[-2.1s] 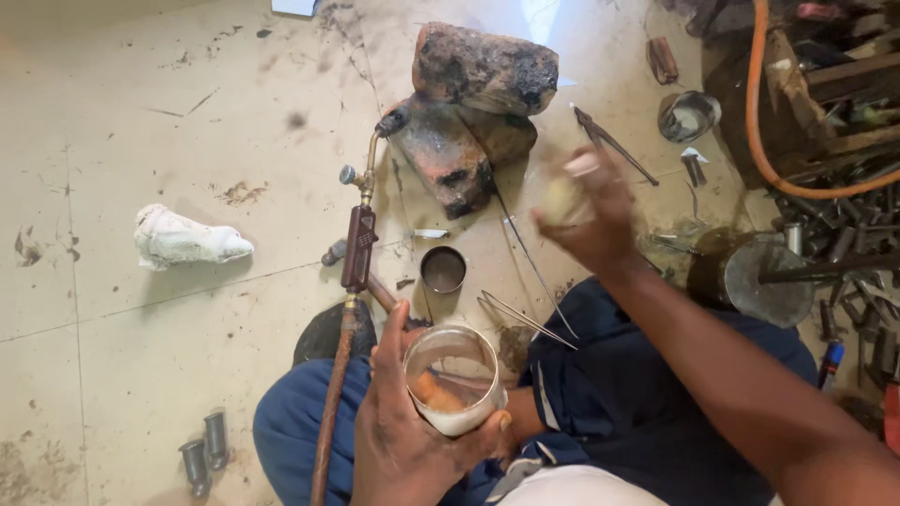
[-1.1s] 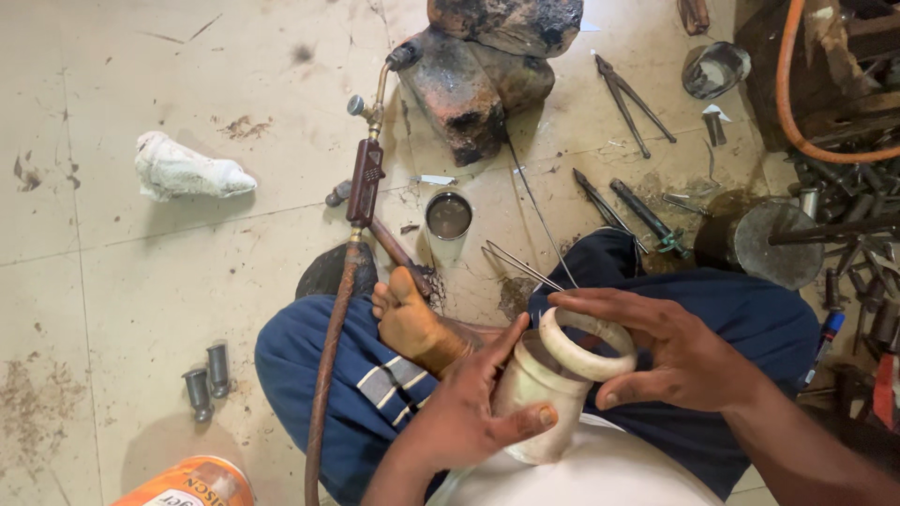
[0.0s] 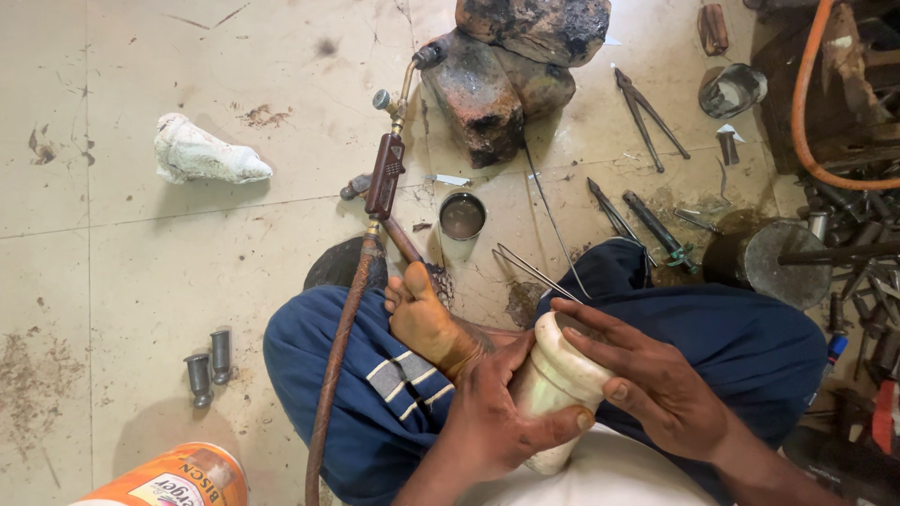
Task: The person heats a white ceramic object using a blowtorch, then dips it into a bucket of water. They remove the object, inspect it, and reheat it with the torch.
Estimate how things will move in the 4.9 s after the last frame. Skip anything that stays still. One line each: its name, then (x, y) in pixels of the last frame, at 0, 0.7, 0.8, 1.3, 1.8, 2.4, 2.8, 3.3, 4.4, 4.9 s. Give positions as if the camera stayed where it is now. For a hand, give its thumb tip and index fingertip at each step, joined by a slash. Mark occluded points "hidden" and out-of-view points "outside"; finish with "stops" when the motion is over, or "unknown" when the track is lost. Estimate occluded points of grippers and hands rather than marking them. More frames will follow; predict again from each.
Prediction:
silvery-white flared hollow vessel: (551, 403) (550, 394) (548, 394) (564, 425) (585, 461) (577, 470) (577, 471) (570, 452) (583, 441) (596, 443)
silvery-white rounded rim ring: (575, 351) (563, 335) (557, 332) (550, 345) (581, 381) (577, 389) (578, 390) (567, 373) (592, 373) (607, 424)
left hand: (590, 421)/(561, 338) (580, 408)/(552, 313) (574, 407)/(551, 317) (529, 409)/(552, 342) (555, 433)/(577, 372) (554, 443)/(572, 388) (554, 443)/(572, 388) (543, 428)/(567, 359) (601, 430)/(585, 362) (606, 495)/(585, 372)
right hand: (605, 378)/(567, 334) (654, 341)/(609, 259) (651, 331)/(610, 263) (624, 385)/(619, 305) (630, 438)/(609, 385) (626, 433)/(609, 400) (624, 434)/(607, 398) (649, 392)/(638, 304) (629, 416)/(614, 332) (641, 477)/(636, 330)

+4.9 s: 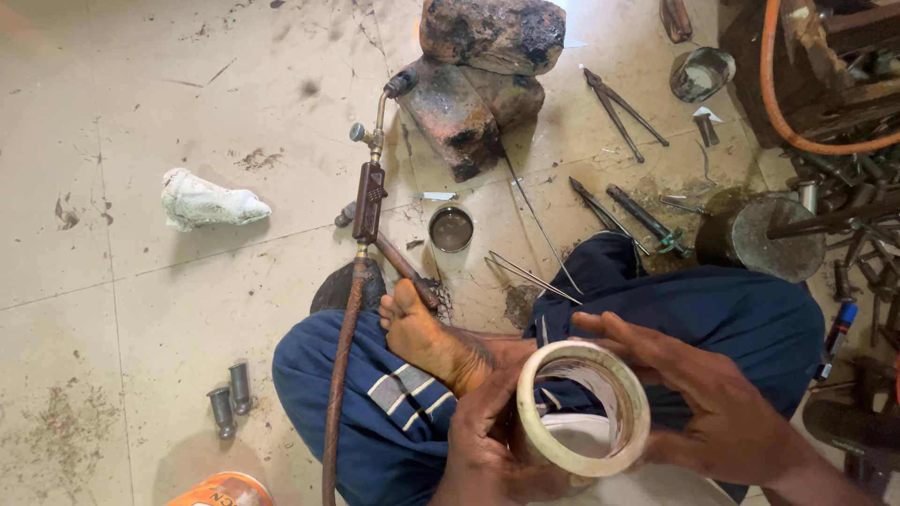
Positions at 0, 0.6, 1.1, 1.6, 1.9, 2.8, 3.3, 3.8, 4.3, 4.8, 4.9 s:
silvery-white flared hollow vessel: (574, 426) (584, 385) (617, 385) (609, 367) (614, 358) (570, 379) (537, 398) (555, 391) (569, 416) (572, 426) (572, 425)
silvery-white rounded rim ring: (582, 408) (590, 309) (621, 303) (595, 290) (599, 283) (559, 310) (515, 328) (543, 321) (584, 359) (594, 376) (595, 375)
left hand: (584, 474)/(559, 361) (585, 404)/(507, 308) (617, 425)/(551, 309) (645, 426)/(546, 313) (657, 415)/(545, 314) (580, 414)/(551, 322) (516, 411)/(523, 319) (561, 409)/(553, 330) (594, 437)/(567, 342) (602, 435)/(578, 354) (604, 435)/(579, 355)
right hand: (620, 455)/(603, 315) (629, 397)/(581, 326) (691, 366)/(604, 322) (676, 354)/(587, 331) (669, 347)/(584, 329) (588, 402)/(586, 319) (579, 416)/(580, 346) (606, 396)/(617, 303) (620, 441)/(574, 332) (618, 443)/(562, 365) (620, 443)/(564, 367)

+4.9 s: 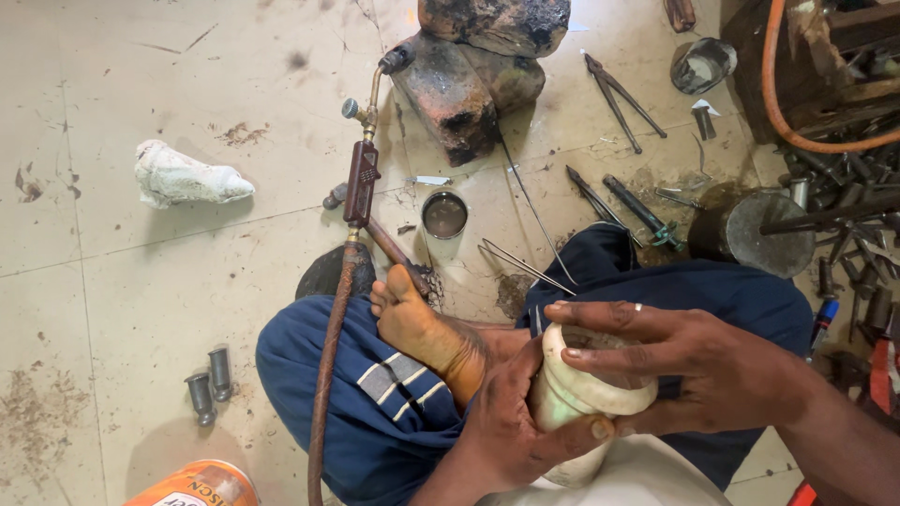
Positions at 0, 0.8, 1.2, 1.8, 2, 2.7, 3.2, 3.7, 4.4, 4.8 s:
silvery-white flared hollow vessel: (575, 419) (576, 421) (576, 421) (578, 424) (576, 425) (574, 424) (574, 425) (572, 430) (538, 375) (556, 374)
silvery-white rounded rim ring: (599, 368) (597, 370) (596, 371) (598, 376) (597, 379) (593, 378) (594, 380) (593, 385) (531, 311) (554, 305)
left hand: (609, 429)/(583, 347) (609, 428)/(586, 353) (605, 433)/(582, 349) (604, 437)/(584, 357) (603, 438)/(583, 358) (602, 438)/(580, 360) (602, 439)/(579, 357) (599, 444)/(577, 360) (559, 375)/(526, 316) (567, 408)/(543, 321)
right hand: (622, 436)/(569, 359) (625, 438)/(569, 362) (623, 438)/(567, 363) (627, 443)/(568, 367) (628, 451)/(565, 371) (624, 449)/(563, 371) (622, 449)/(563, 373) (625, 452)/(562, 376) (601, 371)/(579, 247) (594, 401)/(569, 321)

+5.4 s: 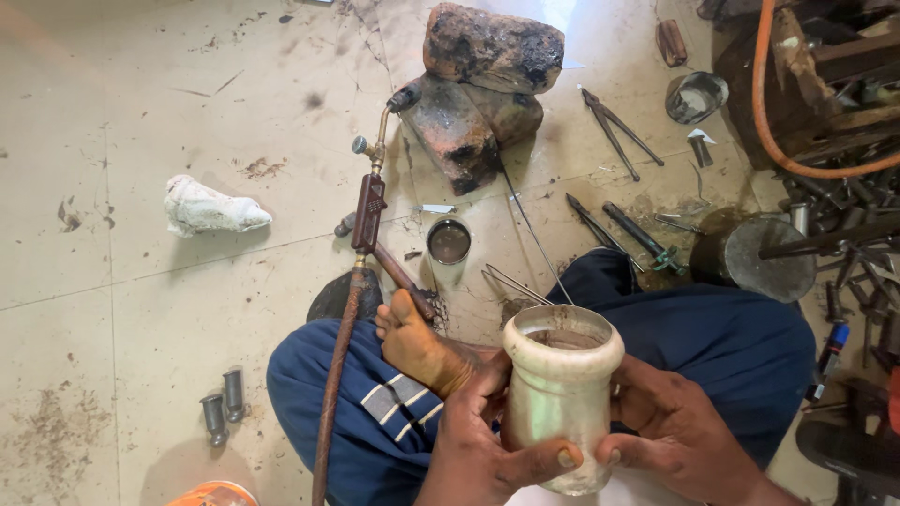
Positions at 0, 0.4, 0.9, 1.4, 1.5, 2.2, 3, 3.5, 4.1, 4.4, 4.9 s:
silvery-white flared hollow vessel: (560, 419) (558, 413) (523, 407) (536, 431) (547, 440) (549, 462) (558, 468) (557, 470) (560, 476) stops
silvery-white rounded rim ring: (562, 342) (562, 344) (501, 327) (518, 346) (528, 354) (558, 395) (556, 383) (555, 395) (558, 402) stops
left hand: (572, 453)/(556, 345) (566, 449)/(548, 338) (458, 397)/(503, 328) (493, 401)/(553, 343) (501, 405)/(558, 347) (522, 430)/(546, 371) (513, 418)/(554, 381) (513, 426)/(549, 374) (522, 430)/(560, 388) (523, 433)/(561, 388) (529, 433)/(561, 389)
right hand: (607, 443)/(578, 364) (588, 462)/(589, 354) (560, 456)/(575, 371) (599, 436)/(598, 309) (596, 448)/(584, 319) (578, 471)/(541, 394) (645, 400)/(586, 323) (597, 426)/(541, 395) (601, 435)/(548, 404) (604, 441)/(550, 407) (606, 447)/(550, 410)

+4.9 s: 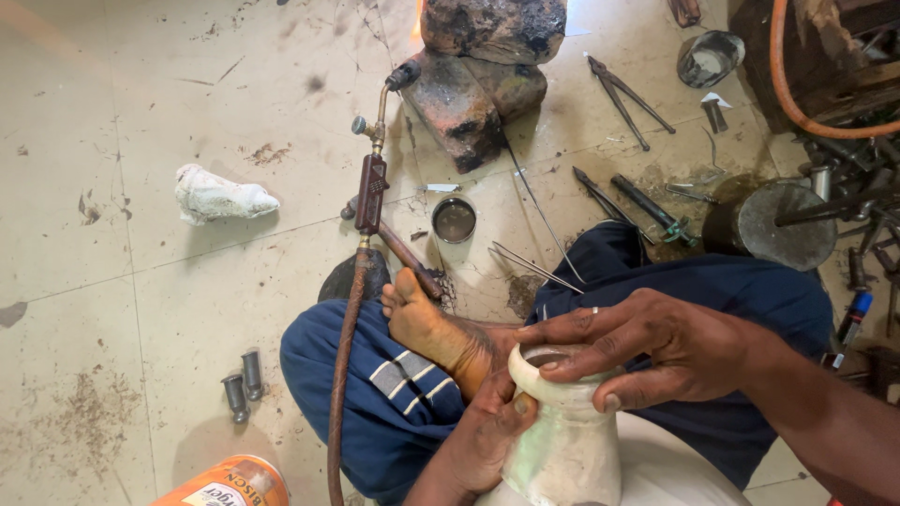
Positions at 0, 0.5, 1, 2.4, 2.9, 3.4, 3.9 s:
silvery-white flared hollow vessel: (564, 447) (562, 438) (544, 383) (537, 363) (538, 344) (550, 352) (529, 392)
silvery-white rounded rim ring: (561, 371) (554, 365) (529, 306) (540, 334) (532, 281) (539, 282) (522, 329)
left hand: (529, 399)/(564, 358) (525, 399)/(553, 341) (513, 381)/(526, 316) (570, 420)/(514, 300) (553, 381)/(509, 291) (538, 372)/(502, 277) (546, 397)/(538, 331)
right hand: (604, 410)/(548, 376) (607, 388)/(544, 346) (598, 357)/(572, 286) (573, 423)/(567, 318) (574, 389)/(549, 310) (595, 377)/(553, 305) (590, 405)/(583, 289)

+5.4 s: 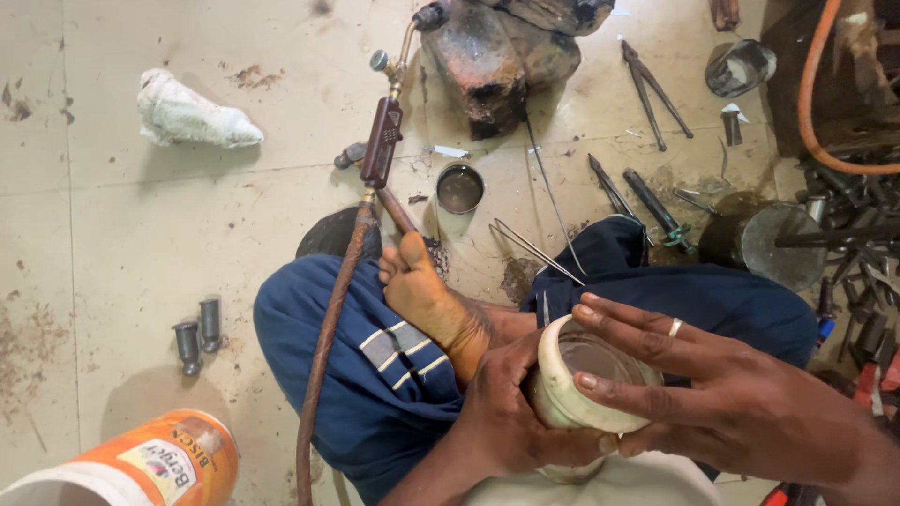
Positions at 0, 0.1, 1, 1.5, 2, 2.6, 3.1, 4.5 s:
silvery-white flared hollow vessel: (577, 408) (575, 409) (580, 401) (580, 403) (577, 404) (576, 406) (577, 406) (564, 373)
silvery-white rounded rim ring: (598, 374) (597, 373) (599, 381) (598, 384) (594, 380) (592, 384) (594, 385) (568, 300)
left hand: (606, 449)/(592, 340) (605, 448)/(591, 342) (604, 456)/(596, 351) (604, 458)/(593, 360) (604, 454)/(589, 352) (603, 457)/(585, 354) (607, 460)/(587, 353) (584, 385)/(510, 260)
right hand: (640, 461)/(574, 390) (644, 458)/(573, 392) (653, 463)/(578, 401) (646, 467)/(581, 407) (640, 460)/(568, 398) (634, 467)/(569, 405) (634, 466)/(570, 404) (606, 393)/(581, 320)

